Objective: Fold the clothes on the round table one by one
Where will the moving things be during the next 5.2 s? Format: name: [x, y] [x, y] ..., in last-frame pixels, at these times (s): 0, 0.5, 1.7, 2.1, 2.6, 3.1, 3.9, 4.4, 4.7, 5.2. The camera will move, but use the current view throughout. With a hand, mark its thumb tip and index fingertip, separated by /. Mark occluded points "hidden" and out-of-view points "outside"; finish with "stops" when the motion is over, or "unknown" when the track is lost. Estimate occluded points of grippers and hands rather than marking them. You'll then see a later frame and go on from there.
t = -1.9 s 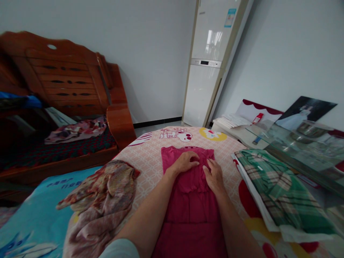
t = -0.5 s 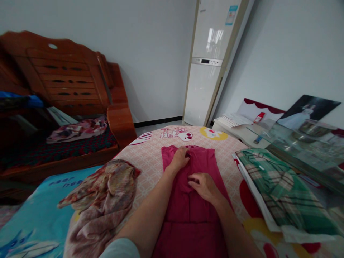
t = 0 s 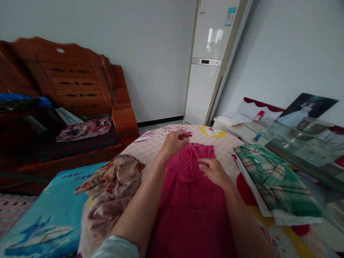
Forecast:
magenta T-shirt: [191, 197] [191, 197] [196, 191] [193, 177] [192, 175] [193, 175] [193, 176] [193, 176] [193, 176] [191, 184]
left hand: [187, 139]/[190, 136] [185, 208]/[186, 206] [180, 173]/[183, 172] [180, 148]/[182, 148] [187, 157]/[189, 150] [186, 172]/[188, 160] [167, 192]/[164, 193] [171, 203]/[165, 204] [168, 197]/[163, 202] [164, 203]/[153, 211]
right hand: [200, 166]/[195, 161] [216, 213]/[211, 203] [217, 178]/[216, 180] [209, 151]/[207, 150] [201, 159]/[199, 153] [206, 178]/[203, 168] [228, 189]/[226, 190] [223, 190]/[227, 199] [224, 190]/[226, 198] [226, 200]/[228, 205]

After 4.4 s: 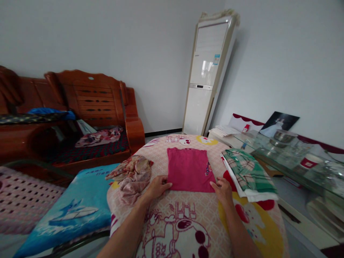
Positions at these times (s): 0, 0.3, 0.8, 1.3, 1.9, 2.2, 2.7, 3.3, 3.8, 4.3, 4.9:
magenta T-shirt: [190, 170] [189, 170] [188, 176] [188, 177] [188, 177] [189, 179] [188, 180] [190, 175] [191, 183] stops
left hand: [174, 184]/[170, 187] [172, 181]/[168, 186] [169, 186]/[161, 192] [167, 171]/[166, 168] [179, 162]/[179, 156] [175, 154]/[175, 151] [174, 155]/[174, 154] [174, 153]/[177, 152] [169, 181]/[178, 182] [178, 172]/[183, 172] [184, 178]/[190, 172]
right hand: [212, 180]/[216, 188] [213, 180]/[215, 187] [214, 188]/[216, 193] [213, 187]/[213, 184] [198, 169]/[198, 163] [201, 158]/[201, 156] [203, 157]/[201, 156] [210, 159]/[208, 157] [217, 184]/[211, 181] [216, 181]/[209, 179] [203, 181]/[201, 175]

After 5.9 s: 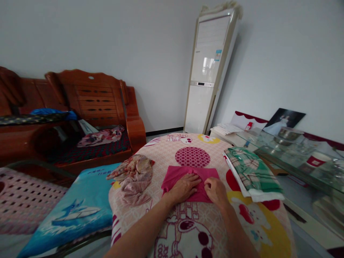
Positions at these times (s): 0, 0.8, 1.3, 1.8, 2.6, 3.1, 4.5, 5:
left hand: [197, 191]/[203, 181] [183, 180]/[186, 178] [180, 176]/[183, 174] [188, 177]/[192, 169] [191, 182]/[191, 169] [191, 182]/[192, 170] unknown
right hand: [209, 184]/[206, 186] [198, 182]/[191, 175] [198, 184]/[189, 176] [199, 185]/[191, 171] [197, 186]/[189, 174] [198, 186]/[189, 174] [201, 180]/[201, 172] [196, 182]/[197, 171]

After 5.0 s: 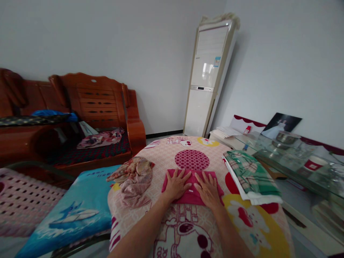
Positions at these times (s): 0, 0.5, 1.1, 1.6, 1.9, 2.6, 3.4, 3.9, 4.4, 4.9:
magenta T-shirt: [192, 187] [192, 187] [191, 186] [191, 186] [199, 181] [255, 171] [252, 173] stops
pale pink and red floral garment: [135, 180] [135, 180] [135, 180] [135, 180] [135, 180] [135, 180] [135, 180] [130, 180] [149, 175] [168, 179]
left hand: [191, 185]/[191, 172] [191, 185]/[192, 173] [167, 174]/[164, 172] [169, 176]/[169, 175] [178, 165]/[179, 164] [251, 148]/[249, 138] [176, 172]/[179, 164] [147, 167]/[149, 166] [177, 163]/[179, 164] [184, 167]/[187, 164]
right hand: [196, 185]/[196, 174] [195, 185]/[195, 175] [214, 180]/[215, 181] [212, 179]/[213, 182] [222, 176]/[223, 179] [274, 181]/[272, 189] [202, 180]/[201, 175] [204, 180]/[202, 176] [200, 178]/[198, 174] [204, 176]/[201, 178]

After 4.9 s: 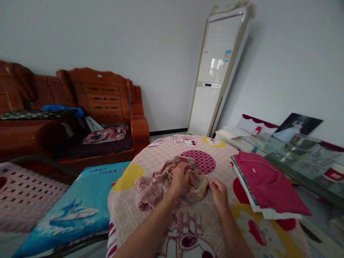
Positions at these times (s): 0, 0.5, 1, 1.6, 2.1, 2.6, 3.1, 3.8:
pale pink and red floral garment: [171, 183] [178, 184] [190, 182] [186, 181] [189, 183] [192, 184] [188, 184] [191, 184]
left hand: [189, 170]/[192, 166] [176, 165]/[176, 168] [182, 169]/[182, 173] [197, 184]/[197, 186] [179, 169]/[181, 172] [173, 173]/[173, 166] [170, 163]/[168, 168] [175, 163]/[176, 159]
right hand: [210, 181]/[207, 183] [204, 185]/[205, 189] [226, 183]/[223, 182] [199, 185]/[199, 175] [218, 182]/[216, 181] [236, 183]/[234, 183] [212, 184]/[207, 181] [229, 184]/[227, 180]

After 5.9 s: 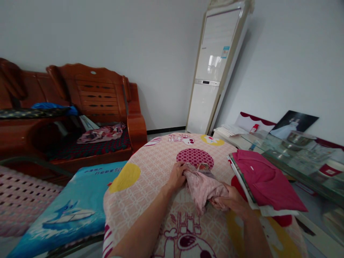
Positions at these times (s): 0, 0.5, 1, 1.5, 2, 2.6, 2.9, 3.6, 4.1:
pale pink and red floral garment: [202, 186] [192, 184] [181, 184] [200, 170] [202, 170] [199, 170] [198, 171] [191, 180] [193, 181]
left hand: [184, 175]/[190, 171] [171, 159]/[172, 161] unknown
right hand: [218, 196]/[213, 188] [221, 183]/[218, 181] [212, 184]/[207, 180] [217, 179]/[216, 177] [209, 183]/[211, 191] [229, 180]/[232, 176] [221, 184]/[221, 173] [221, 183]/[220, 177] [189, 205]/[182, 203]

